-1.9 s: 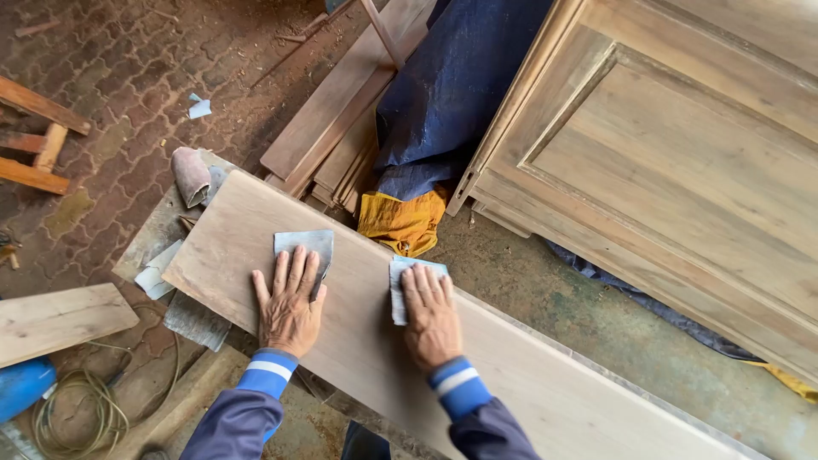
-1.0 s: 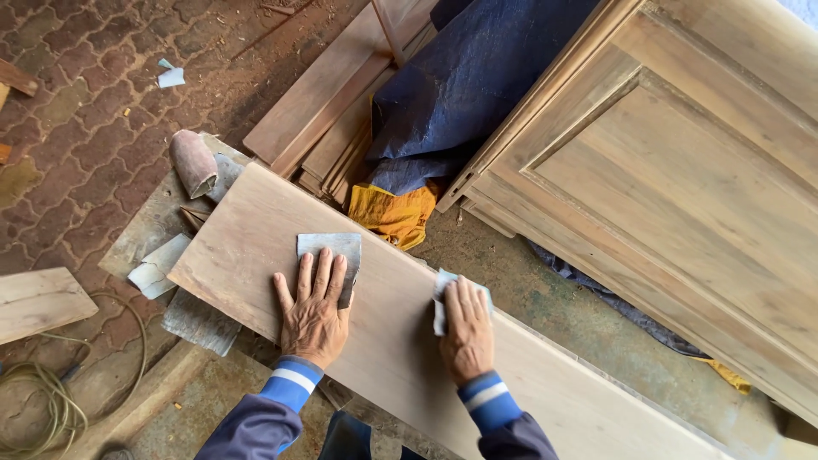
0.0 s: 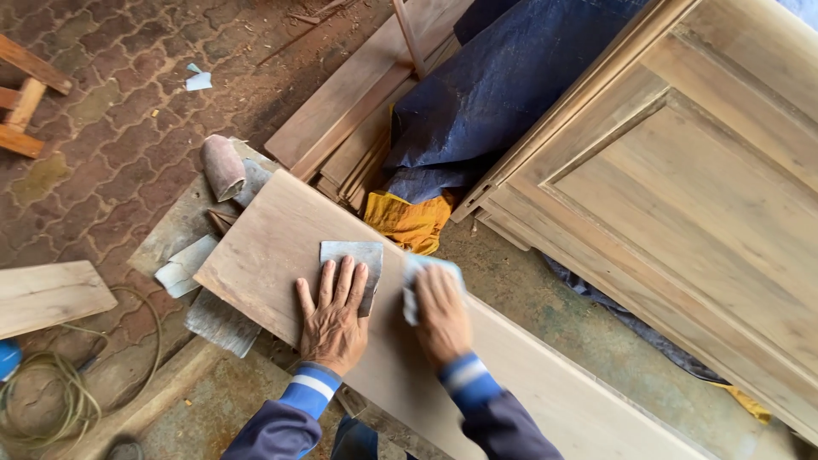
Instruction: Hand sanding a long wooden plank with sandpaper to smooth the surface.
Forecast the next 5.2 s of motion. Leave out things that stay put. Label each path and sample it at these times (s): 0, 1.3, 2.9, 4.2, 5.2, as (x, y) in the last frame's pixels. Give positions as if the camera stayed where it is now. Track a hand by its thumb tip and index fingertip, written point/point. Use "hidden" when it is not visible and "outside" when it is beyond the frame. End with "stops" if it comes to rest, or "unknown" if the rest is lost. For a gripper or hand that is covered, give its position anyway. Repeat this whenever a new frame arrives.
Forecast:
gray sandpaper sheet: (351, 270) (211, 281) hidden (242, 330) (235, 320)
folded blue-edged sandpaper: (431, 284) (368, 329) (462, 409) hidden (498, 370)
left hand: (366, 307)/(361, 264) (210, 294)/(234, 293) (495, 405)/(480, 409) (257, 348)/(252, 318) (275, 326)/(251, 304)
right hand: (422, 307)/(421, 268) (373, 352)/(350, 327) (384, 368)/(367, 335) (306, 326)/(296, 314) (475, 387)/(462, 368)

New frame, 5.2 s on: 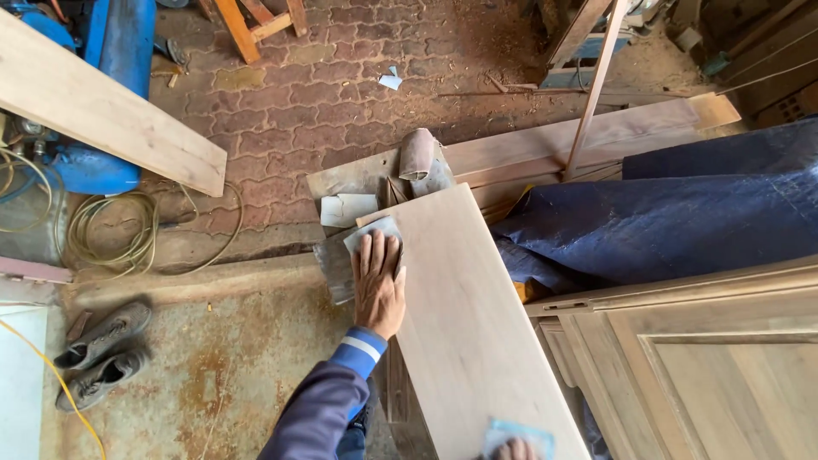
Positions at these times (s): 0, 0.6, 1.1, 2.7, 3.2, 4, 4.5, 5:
gray sandpaper sheet: (374, 241) (366, 231) (366, 227) (559, 327) outside (571, 364) (517, 277) (482, 227)
folded blue-edged sandpaper: (518, 441) (451, 325) (436, 218) hidden hidden outside (577, 443) (549, 366)
left hand: (401, 267)/(392, 238) (387, 257)/(378, 229) (391, 256)/(378, 229) (554, 363)/(574, 354) outside (564, 394)/(589, 387) (499, 317)/(527, 293) (463, 265)/(493, 245)
right hand: (485, 440)/(485, 415) (446, 337)/(440, 312) (431, 248)/(428, 209) unknown

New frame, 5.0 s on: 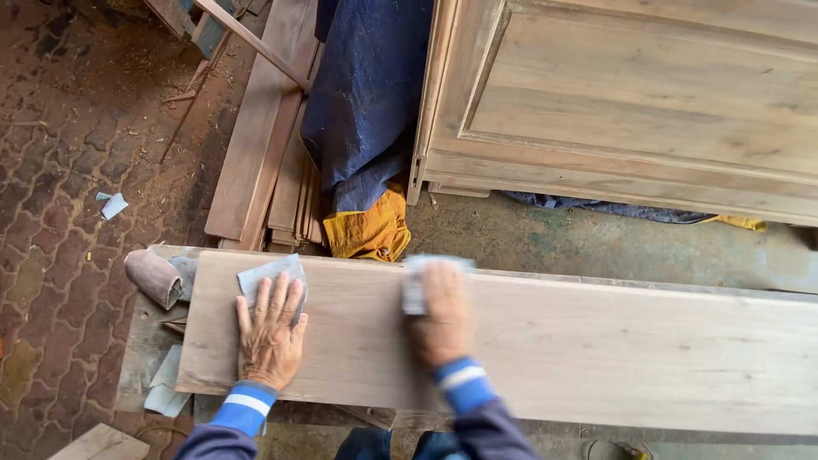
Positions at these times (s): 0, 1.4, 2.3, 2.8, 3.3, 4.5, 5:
gray sandpaper sheet: (274, 284) (288, 273) (283, 273) (226, 275) stops
folded blue-edged sandpaper: (435, 281) (316, 360) (446, 320) (540, 341) (441, 313) (386, 390) (365, 386)
left hand: (305, 317)/(297, 280) (292, 313)/(307, 282) (289, 311)/(304, 278) (232, 315)/(242, 280) (221, 310)/(240, 281) (223, 306)/(248, 282) (223, 306)/(248, 279)
right hand: (429, 314)/(431, 264) (313, 380)/(311, 353) (422, 319)/(437, 307) (520, 345)/(537, 332) (432, 333)/(433, 303) (362, 393)/(365, 376) (351, 398)/(348, 374)

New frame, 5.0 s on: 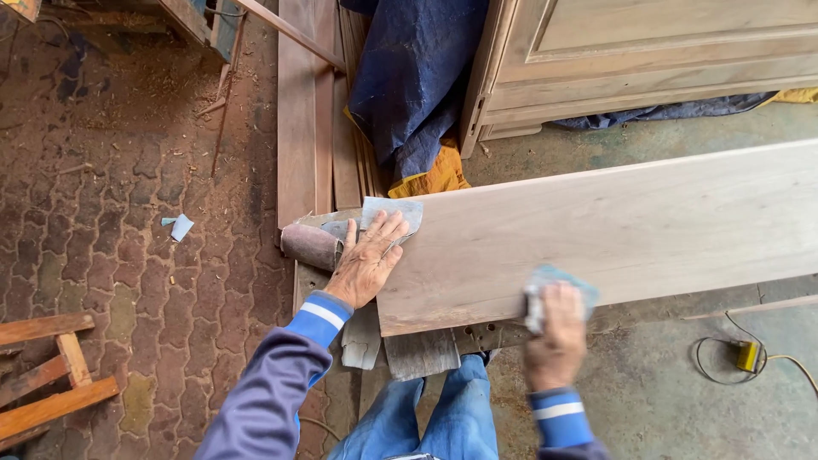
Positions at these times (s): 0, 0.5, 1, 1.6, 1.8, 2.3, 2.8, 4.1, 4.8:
gray sandpaper sheet: (391, 220) (415, 288) (468, 293) (444, 220) (443, 223) (446, 220) (453, 224) (454, 223) (450, 232)
folded blue-edged sandpaper: (559, 295) (639, 275) (669, 266) (499, 312) (388, 344) (414, 333) (588, 296) (487, 325) (605, 324)
left hand: (400, 250)/(406, 224) (418, 332)/(433, 294) (446, 329)/(477, 299) (446, 253)/(457, 230) (444, 254)/(456, 235) (442, 260)/(457, 234) (454, 261)/(471, 230) (450, 272)/(472, 232) (450, 276)/(469, 238)
right hand: (541, 314)/(539, 288) (633, 288)/(632, 266) (653, 281)/(660, 258) (485, 335)/(485, 301) (397, 367)/(375, 335) (421, 362)/(405, 322) (562, 306)/(574, 295) (473, 343)/(480, 315) (585, 328)/(594, 320)

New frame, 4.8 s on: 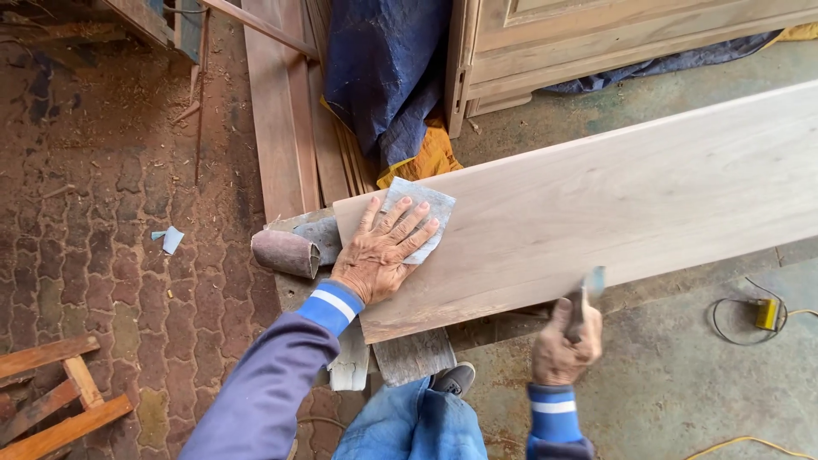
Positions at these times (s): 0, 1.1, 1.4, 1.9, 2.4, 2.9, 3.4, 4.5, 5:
gray sandpaper sheet: (415, 217) (408, 221) (319, 261) (339, 420) (334, 376) (342, 421) (357, 438) (343, 398) (392, 310)
folded blue-edged sandpaper: (588, 294) (501, 315) (428, 328) (417, 324) (432, 304) (405, 318) (408, 304) (463, 294) (558, 235)
left hand: (421, 263)/(436, 221) (422, 261)/(431, 223) (331, 269)/(336, 237) (345, 440)/(347, 398) (339, 390)/(363, 360) (358, 438)/(364, 399) (369, 457)/(374, 413) (354, 409)/(370, 386) (450, 304)/(404, 290)
right hand: (568, 301)/(577, 292) (517, 345)/(488, 320) (447, 355)/(412, 343) (444, 340)/(403, 344) (451, 321)/(424, 322) (428, 338)/(394, 337) (430, 321)/(400, 323) (487, 319)/(453, 315) (553, 263)/(529, 260)

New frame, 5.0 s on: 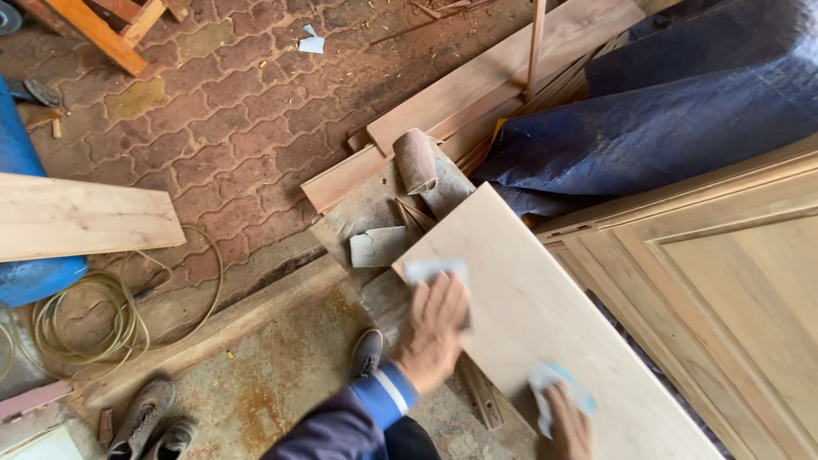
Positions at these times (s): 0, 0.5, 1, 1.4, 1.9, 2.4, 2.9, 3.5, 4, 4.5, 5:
gray sandpaper sheet: (437, 284) (427, 253) (441, 256) (442, 255) (429, 271) (419, 279) (419, 280) (419, 289) (391, 345) stops
folded blue-edged sandpaper: (560, 392) (564, 378) (567, 363) (505, 215) (529, 254) (550, 322) (510, 295) (494, 306) (432, 265) (412, 259) (461, 281)
left hand: (468, 330)/(462, 286) (452, 299)/(455, 261) (477, 292)/(463, 248) (480, 286)/(465, 251) (470, 287)/(447, 261) (459, 292)/(429, 270) (457, 296)/(429, 273) (443, 305)/(412, 280) (408, 349)/(374, 320) (403, 352)/(374, 322) (409, 351)/(385, 319)

